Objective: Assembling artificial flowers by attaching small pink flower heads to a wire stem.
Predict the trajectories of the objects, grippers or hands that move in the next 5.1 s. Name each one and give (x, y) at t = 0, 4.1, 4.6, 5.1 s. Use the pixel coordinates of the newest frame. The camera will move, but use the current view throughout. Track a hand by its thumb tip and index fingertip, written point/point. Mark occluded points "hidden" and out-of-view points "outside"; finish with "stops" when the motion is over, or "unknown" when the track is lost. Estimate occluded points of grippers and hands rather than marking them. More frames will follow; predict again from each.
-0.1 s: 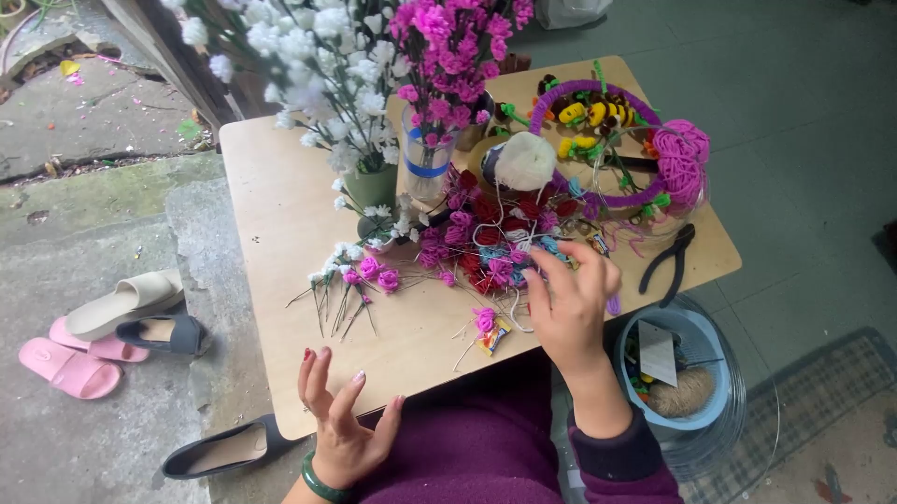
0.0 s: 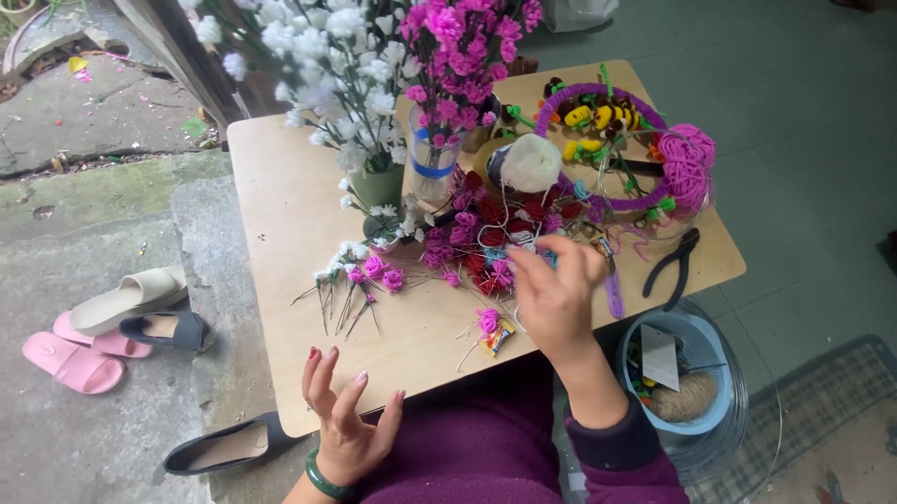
left hand: (397, 394)/(367, 375) (467, 394)/(465, 388) (480, 391)/(462, 327) (448, 377)/(446, 358)
right hand: (515, 264)/(507, 250) (523, 392)/(521, 394) (502, 354)/(488, 354) (481, 362)/(473, 361)

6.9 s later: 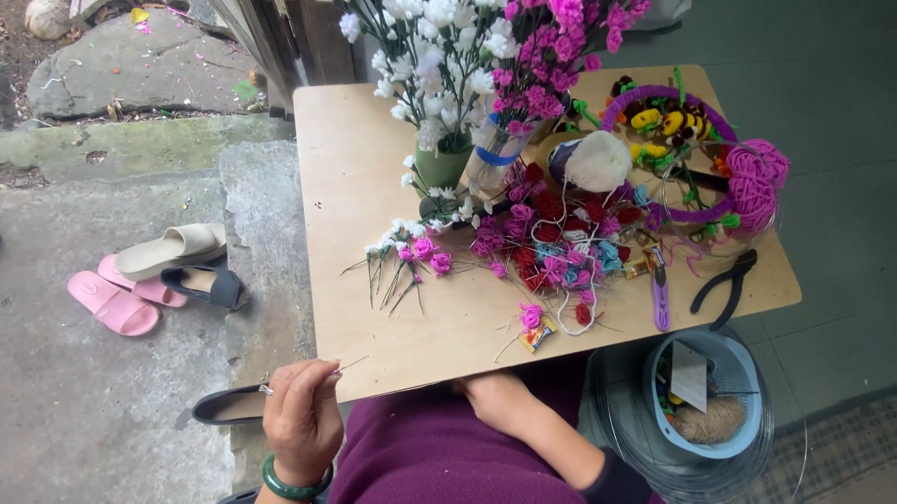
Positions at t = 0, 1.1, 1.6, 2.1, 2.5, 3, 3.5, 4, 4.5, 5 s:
small pink flower bud on a wire stem: (341, 368) (467, 351) (474, 350) (469, 353) (469, 362) (463, 359) (465, 362) (464, 357) stops
left hand: (335, 372)/(336, 363) (461, 356)/(471, 350) (470, 360)/(476, 350) (462, 356)/(471, 346) (464, 356)/(463, 350) (468, 373)/(472, 349) (458, 367)/(466, 360) (468, 378)/(469, 350) (470, 368)/(473, 346) (462, 365)/(464, 349)
right hand: (466, 394)/(460, 388) (479, 364)/(475, 364) (476, 356)/(474, 357) (476, 358)/(472, 354) (480, 361)/(475, 359) (479, 363)/(475, 358) (473, 367)/(477, 351) (479, 360)/(480, 355) (481, 360)/(481, 356) (475, 362)/(473, 355)

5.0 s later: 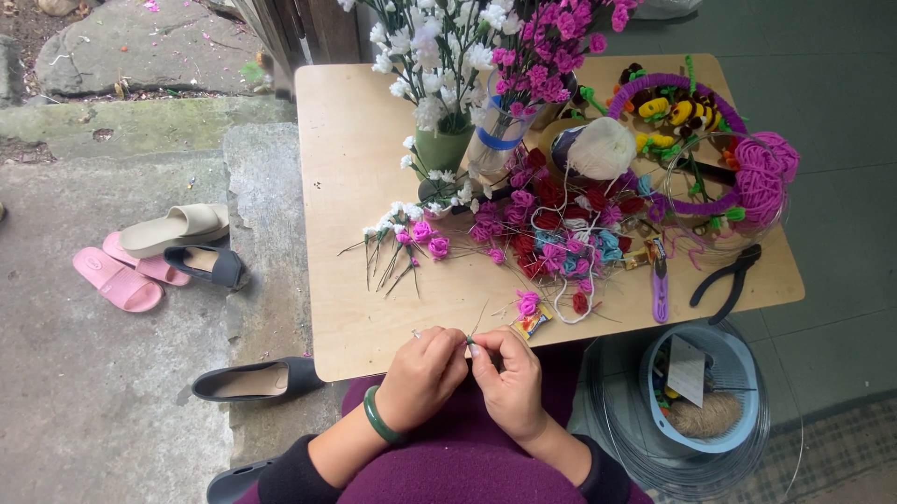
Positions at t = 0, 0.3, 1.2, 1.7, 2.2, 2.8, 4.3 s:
small pink flower bud on a wire stem: (468, 343) (455, 352) (467, 346) (466, 358) (473, 357) (465, 361) (468, 374)
left hand: (461, 354)/(464, 338) (455, 359)/(463, 360) (460, 354)/(464, 343) (459, 364)/(459, 348) (466, 360)/(470, 353) (465, 377)/(468, 362) (466, 384)/(467, 377)
right hand: (474, 352)/(472, 344) (473, 360)/(471, 356) (477, 355)/(476, 350) (478, 364)/(477, 363) (479, 366)/(477, 359) (479, 367)/(476, 358) (481, 371)/(480, 369)

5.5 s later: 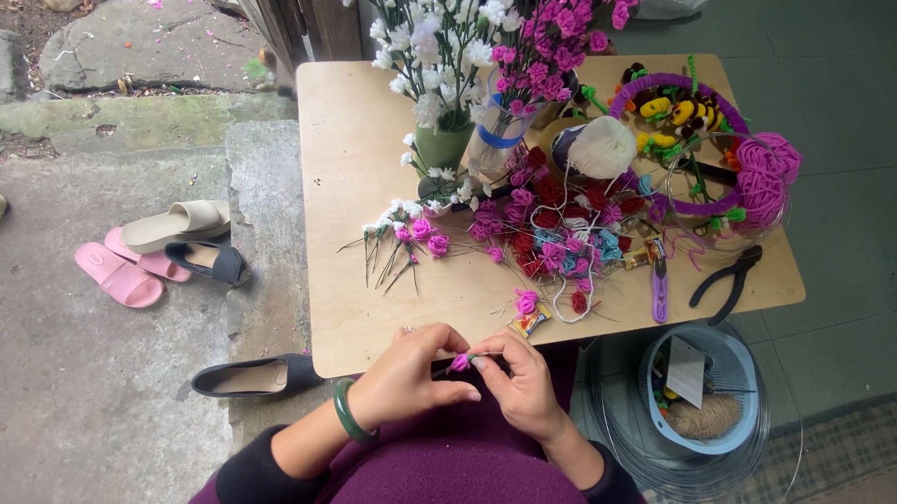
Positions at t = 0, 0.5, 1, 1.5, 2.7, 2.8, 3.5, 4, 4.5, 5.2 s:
small pink flower bud on a wire stem: (460, 363) (458, 370) (457, 377) (454, 370) (461, 379) (461, 382) (470, 368) (473, 377) (473, 364) (465, 383)
left hand: (472, 393)/(462, 355) (462, 362)/(459, 360) (454, 392)/(449, 389) (475, 397)/(462, 356) (454, 384)/(460, 402) (457, 381)/(461, 406) (461, 378)/(454, 381) (461, 390)/(464, 389) (462, 366)/(455, 368) (455, 391)/(450, 384)
right hand: (477, 363)/(469, 357) (474, 365)/(470, 356) (468, 377)/(462, 370) (472, 371)/(469, 365) (470, 383)/(466, 376) (471, 384)/(468, 380) (472, 373)/(477, 367) (477, 383)/(481, 383) (475, 378)/(476, 365) (476, 386)/(477, 380)

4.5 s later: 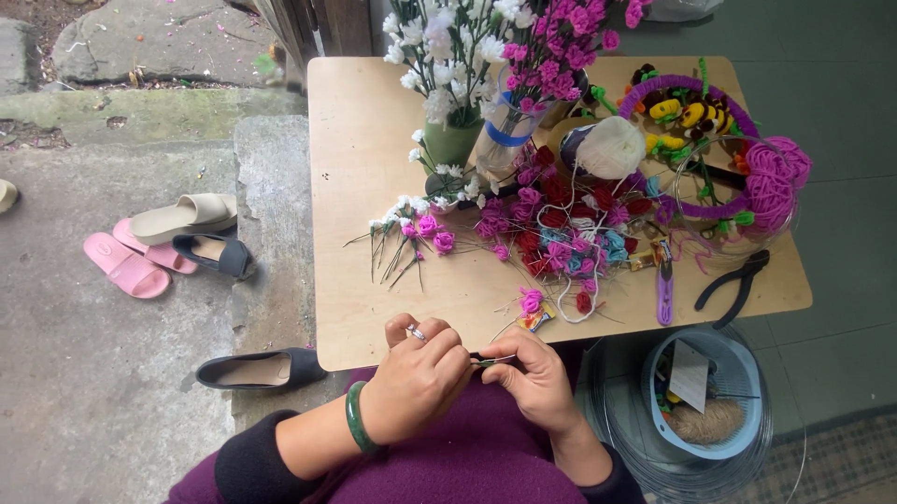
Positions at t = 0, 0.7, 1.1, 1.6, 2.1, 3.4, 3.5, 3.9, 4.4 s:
small pink flower bud on a wire stem: (479, 361) (470, 379) (472, 364) (468, 366) (470, 365) (475, 361) (485, 366) (480, 360) (470, 347)
left hand: (469, 362)/(462, 364) (461, 387)/(456, 380) (453, 370)/(456, 359) (456, 372)/(448, 360) (445, 372)/(450, 364) (462, 369)/(462, 350) (462, 367)/(468, 354) (453, 363)/(469, 337) (468, 375)/(476, 354)
right hand: (480, 375)/(482, 362) (482, 383)/(483, 377) (482, 371)/(484, 364) (485, 370)/(483, 365) (490, 370)/(489, 364) (491, 367)/(499, 370) stops

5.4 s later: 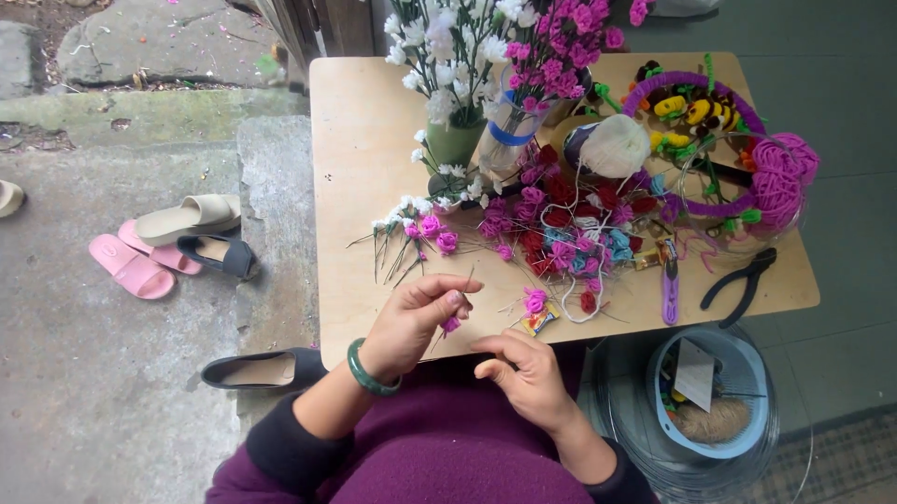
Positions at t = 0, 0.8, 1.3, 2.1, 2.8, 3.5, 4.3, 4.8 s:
small pink flower bud on a wire stem: (450, 322) (459, 316) (462, 338) (472, 350) (473, 348) (476, 354) (469, 364) (479, 357)
small roll of green floral tape: hidden (528, 351) (529, 358) (533, 360) (503, 352) (491, 369) (476, 367) (490, 353)
left hand: (457, 303)/(473, 285) (409, 289)/(411, 283) (449, 358)/(446, 342) (466, 353)/(476, 340) (455, 351)/(468, 359) (465, 364)/(478, 374) (459, 365)/(469, 371) (472, 365)/(480, 375)
right hand: (473, 370)/(472, 351) (500, 343)/(498, 348) (500, 354)/(500, 360) (504, 355)/(504, 364) (574, 401)/(525, 294) (528, 386)/(513, 307) (478, 370)/(474, 368) (495, 358)/(494, 354)

